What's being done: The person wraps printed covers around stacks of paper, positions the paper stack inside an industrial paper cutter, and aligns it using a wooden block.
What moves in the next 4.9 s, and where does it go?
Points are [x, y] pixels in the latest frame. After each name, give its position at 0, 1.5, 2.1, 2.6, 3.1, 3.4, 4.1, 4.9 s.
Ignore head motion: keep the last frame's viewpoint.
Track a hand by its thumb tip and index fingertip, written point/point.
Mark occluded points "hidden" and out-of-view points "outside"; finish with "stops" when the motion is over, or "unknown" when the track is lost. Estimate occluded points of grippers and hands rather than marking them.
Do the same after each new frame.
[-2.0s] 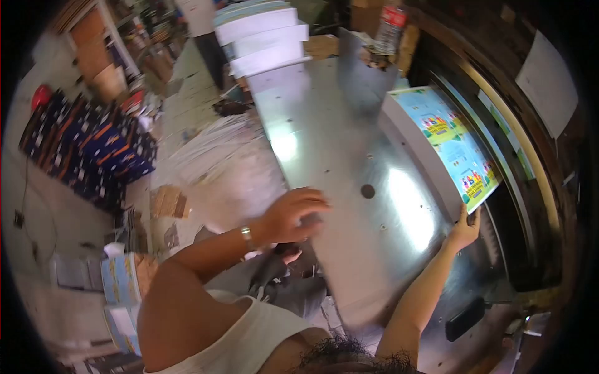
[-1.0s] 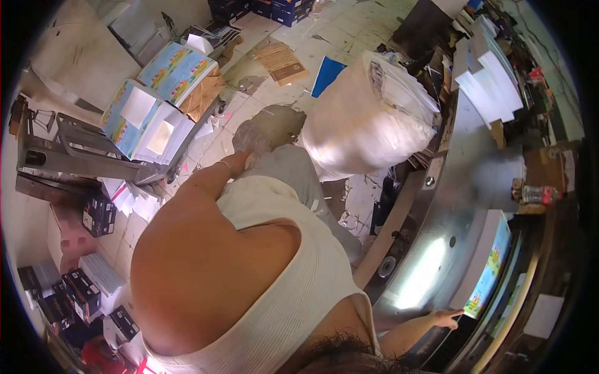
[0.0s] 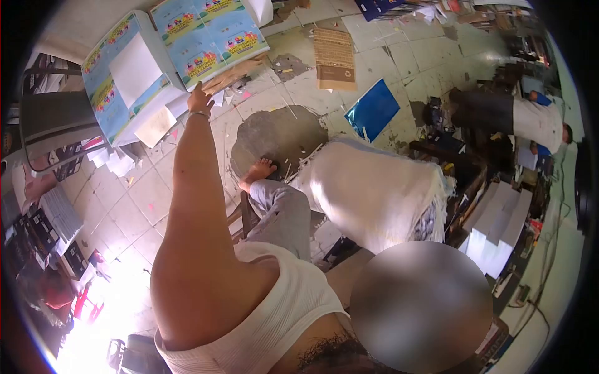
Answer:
thin bundle of printed sheets: [208, 36] outside [442, 361] [376, 370] [354, 331] [366, 339] [376, 345] [390, 365]
left hand: [199, 83]/[201, 88] outside [482, 345]/[491, 341] [416, 361]/[419, 358] [405, 332]/[404, 328] [403, 321]/[401, 318] [394, 342]/[398, 338] [439, 340]/[439, 336]
right hand: [368, 315]/[373, 330] [361, 275]/[372, 268] outside/[414, 358] outside outside [329, 373]/[329, 365] [361, 364]/[353, 370] outside

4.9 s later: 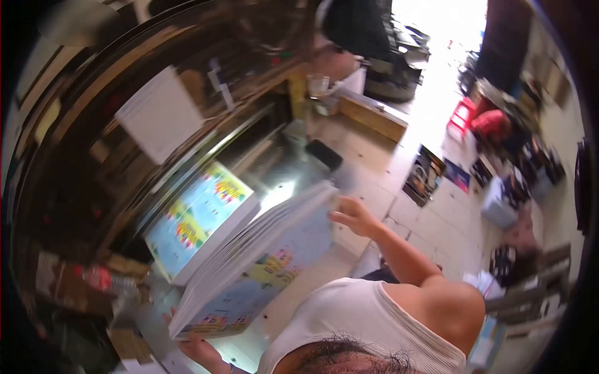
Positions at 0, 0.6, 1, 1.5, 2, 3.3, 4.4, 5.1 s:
thin bundle of printed sheets: [257, 266] [252, 255] [264, 259] [275, 262] [268, 263] [280, 266] [225, 307] [222, 312]
left hand: [188, 333]/[169, 315] [188, 320]/[188, 305] [195, 319]/[190, 307] [182, 315]/[179, 304] [184, 324]/[179, 313] [193, 337]/[195, 330] [196, 333]/[186, 328] [184, 337]/[167, 328]
right hand: [328, 217]/[325, 209] [322, 212]/[313, 215] [313, 218]/[307, 207] [335, 224]/[323, 217] [316, 236]/[311, 213] [333, 240]/[333, 214] [252, 284]/[209, 274] [241, 293]/[222, 286]

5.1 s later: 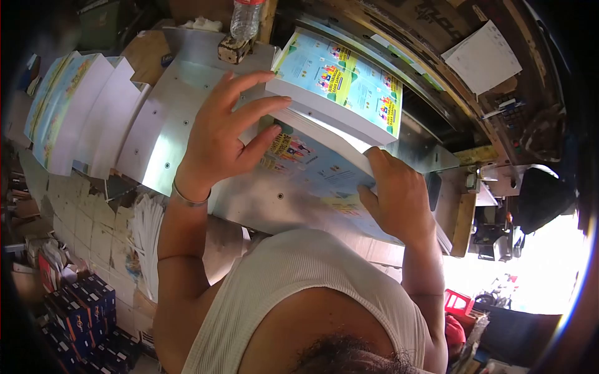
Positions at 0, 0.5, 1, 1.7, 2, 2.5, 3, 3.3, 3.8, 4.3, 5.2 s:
thin bundle of printed sheets: [328, 168] [331, 172] [330, 190] [346, 159] [376, 138] [371, 141] [388, 151] [387, 136] [368, 137] [365, 128] [365, 152]
left hand: [270, 128]/[284, 103] [272, 127]/[278, 107] [275, 137]/[273, 107] [283, 178]/[270, 147] [281, 150]/[285, 132] [291, 150]/[289, 128] [305, 149]/[299, 125] [304, 146]/[298, 125] [298, 141]/[292, 124] [294, 139]/[292, 125] [390, 124]/[407, 104]
right hand: [369, 185]/[374, 163] [362, 184]/[374, 160] [357, 185]/[375, 168] [414, 209]/[422, 176] [420, 195]/[434, 172] [403, 188]/[415, 178] [407, 197]/[417, 184] [398, 199]/[402, 192] [395, 198]/[404, 191] [390, 210]/[400, 189] [363, 209]/[357, 197]

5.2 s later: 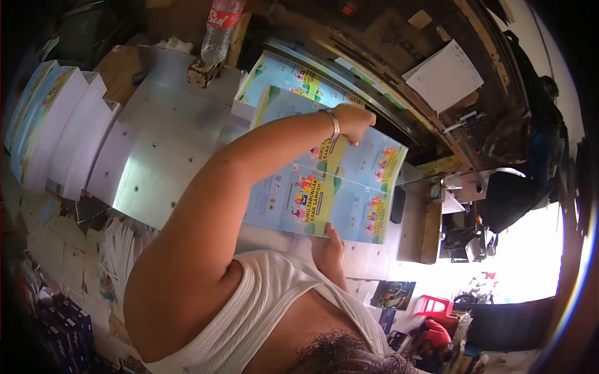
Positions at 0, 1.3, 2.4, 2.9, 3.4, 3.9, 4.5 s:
thick stack of printed sheets: [285, 82] [285, 82] [291, 104] [300, 108] [297, 110] [295, 109] [305, 111]
thin bundle of printed sheets: [328, 173] [300, 99] hidden hidden hidden hidden hidden
left hand: [352, 145]/[369, 125] [208, 114]/[192, 107] [246, 79]/[196, 88] [298, 114]/[251, 117] [304, 106]/[258, 113] [304, 106]/[259, 113] [297, 104]/[260, 107]
right hand: [328, 227]/[322, 216] [316, 114]/[309, 117] [386, 159]/[381, 149] [384, 167]/[377, 154] [394, 134]/[373, 122] [389, 116]/[366, 107] [352, 150]/[362, 138]

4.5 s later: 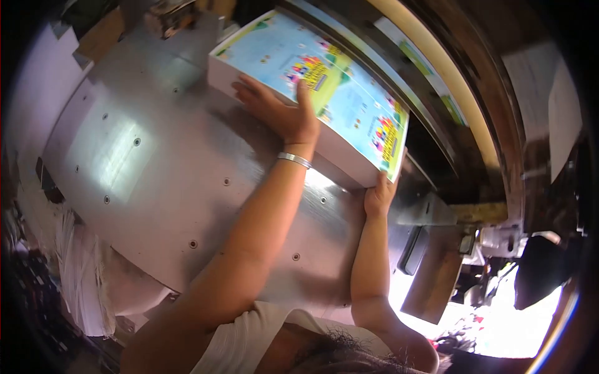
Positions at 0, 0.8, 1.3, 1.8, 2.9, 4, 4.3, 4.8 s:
thick stack of printed sheets: [316, 95] [345, 107] [332, 101] [339, 108] [338, 105] [327, 108] [323, 109] [312, 105]
left hand: [301, 80]/[241, 76] [324, 86]/[270, 72] [323, 85]/[268, 71] [321, 85]/[269, 70] [323, 78]/[260, 68] [313, 77]/[246, 75] [315, 76]/[244, 74] [224, 51]/[211, 65]

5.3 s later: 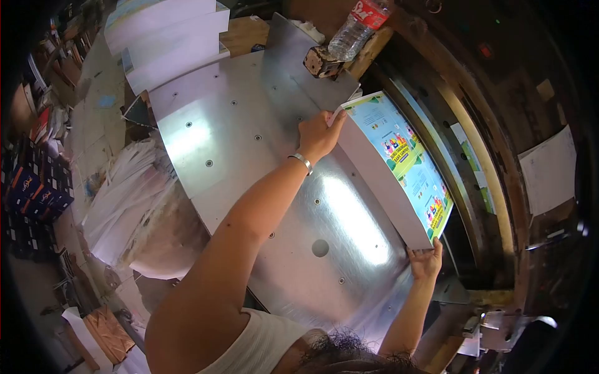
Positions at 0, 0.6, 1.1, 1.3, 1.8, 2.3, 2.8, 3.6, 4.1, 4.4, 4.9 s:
thick stack of printed sheets: [395, 168] [396, 191] [393, 239] [398, 249] [402, 255] [397, 237] [383, 252] [349, 239] [349, 263] [347, 256] [353, 261]
left hand: [342, 113]/[334, 117] [329, 116]/[320, 131] [288, 190]/[303, 176] [321, 281]/[333, 266] [345, 294]/[351, 279] [344, 296]/[352, 286] [298, 276]/[313, 279] [228, 179]/[237, 187] [226, 230]/[237, 231] [220, 218]/[232, 216] [213, 250]/[241, 245]
right hand: [437, 238]/[429, 230] [416, 278]/[419, 265] [377, 316]/[389, 301] [379, 316]/[390, 301] [395, 329]/[389, 301] [423, 278]/[441, 265] [392, 310]/[411, 293] [315, 343]/[320, 321] [338, 351]/[338, 332] [324, 351]/[325, 333] [345, 349]/[340, 323]

